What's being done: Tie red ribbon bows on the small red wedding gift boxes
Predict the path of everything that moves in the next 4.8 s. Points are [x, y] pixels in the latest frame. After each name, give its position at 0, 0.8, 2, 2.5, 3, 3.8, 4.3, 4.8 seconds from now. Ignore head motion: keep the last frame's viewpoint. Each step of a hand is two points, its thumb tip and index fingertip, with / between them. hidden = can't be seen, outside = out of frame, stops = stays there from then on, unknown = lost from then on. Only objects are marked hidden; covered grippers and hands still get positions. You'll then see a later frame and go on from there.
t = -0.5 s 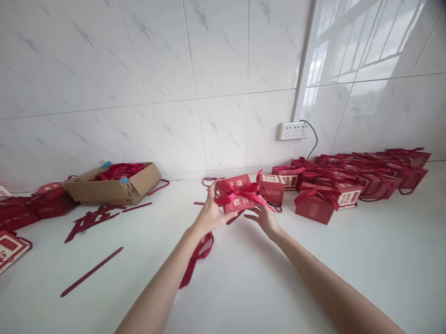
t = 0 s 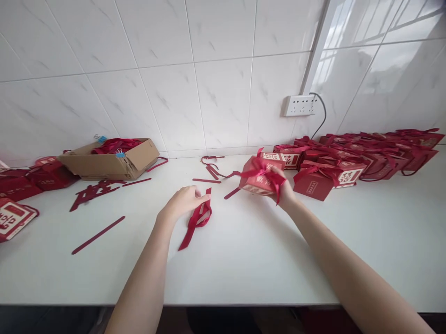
small red gift box with ribbon bow: [259, 176] hidden [252, 192] [252, 192] [252, 192] [251, 193] [245, 191] [242, 191]
long loose red ribbon: [199, 217] [206, 188] [204, 190] [193, 152] [203, 173] [191, 180] stops
left hand: [212, 201]/[204, 199] [202, 178]/[199, 189] [170, 168]/[174, 172] [195, 130]/[194, 134] [202, 181]/[200, 177] [244, 203]/[231, 181] [239, 207]/[227, 173] [236, 190]/[229, 174]

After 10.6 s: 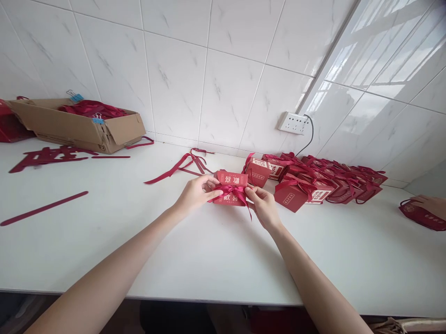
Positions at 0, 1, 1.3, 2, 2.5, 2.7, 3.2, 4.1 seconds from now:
left hand: [224, 192]/[218, 186] [223, 185]/[219, 181] [223, 193]/[220, 186] [228, 202]/[219, 175] [227, 201]/[220, 176] [227, 202]/[222, 178] [226, 208]/[224, 186] [226, 192]/[219, 193]
right hand: [247, 186]/[249, 198] [246, 187]/[249, 195] [228, 209]/[253, 174] [230, 207]/[255, 171] [230, 207]/[255, 171] [230, 207]/[255, 171] [232, 207]/[254, 172] [244, 191]/[247, 197]

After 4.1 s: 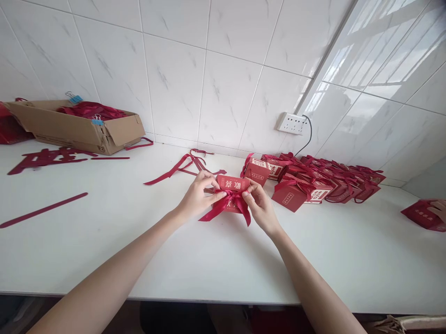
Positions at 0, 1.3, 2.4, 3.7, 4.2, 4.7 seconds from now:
small red gift box with ribbon bow: [231, 194] [230, 191] [222, 188] [219, 189] [219, 190] [227, 201]
left hand: [226, 193]/[219, 193] [226, 191]/[215, 186] [227, 195]/[214, 175] [222, 192]/[205, 179] [222, 191]/[205, 178] [230, 204]/[217, 183]
right hand: [244, 191]/[247, 197] [250, 186]/[250, 195] [229, 209]/[234, 212] [221, 220]/[219, 224] [218, 224]/[219, 226] [243, 192]/[246, 200]

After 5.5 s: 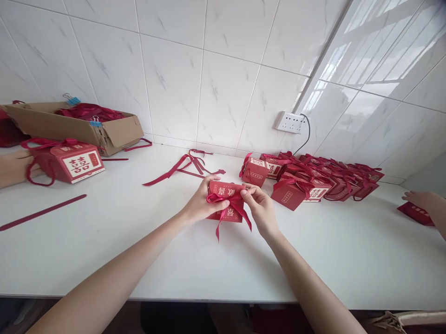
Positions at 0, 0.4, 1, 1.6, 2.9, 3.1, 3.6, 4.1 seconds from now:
left hand: [230, 202]/[219, 179] [226, 196]/[215, 182] [226, 194]/[215, 182] [227, 192]/[213, 182] [227, 196]/[215, 182] [227, 196]/[214, 182] [227, 196]/[215, 181] [232, 201]/[221, 182]
right hand: [241, 189]/[245, 200] [233, 207]/[244, 220] [232, 225]/[239, 241] [232, 234]/[232, 250] [207, 227]/[210, 239] [206, 230]/[210, 241] [203, 240]/[206, 250] [231, 208]/[241, 200]

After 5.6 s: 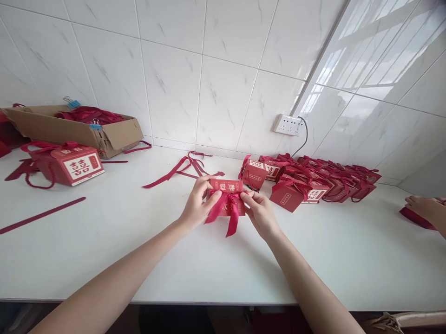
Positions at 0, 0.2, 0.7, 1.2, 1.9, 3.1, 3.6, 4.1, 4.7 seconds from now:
left hand: [221, 191]/[212, 197] [228, 202]/[214, 191] [230, 212]/[220, 178] [231, 200]/[219, 184] [225, 197]/[213, 184] [225, 201]/[225, 203] [224, 200]/[223, 202] [221, 196]/[222, 198] [218, 191]/[215, 186]
right hand: [242, 192]/[248, 204] [243, 191]/[247, 203] [244, 191]/[246, 200] [246, 189]/[245, 200] [235, 222]/[244, 235] [239, 194]/[244, 207] [243, 190]/[247, 203] [241, 188]/[247, 201] [245, 191]/[247, 200]

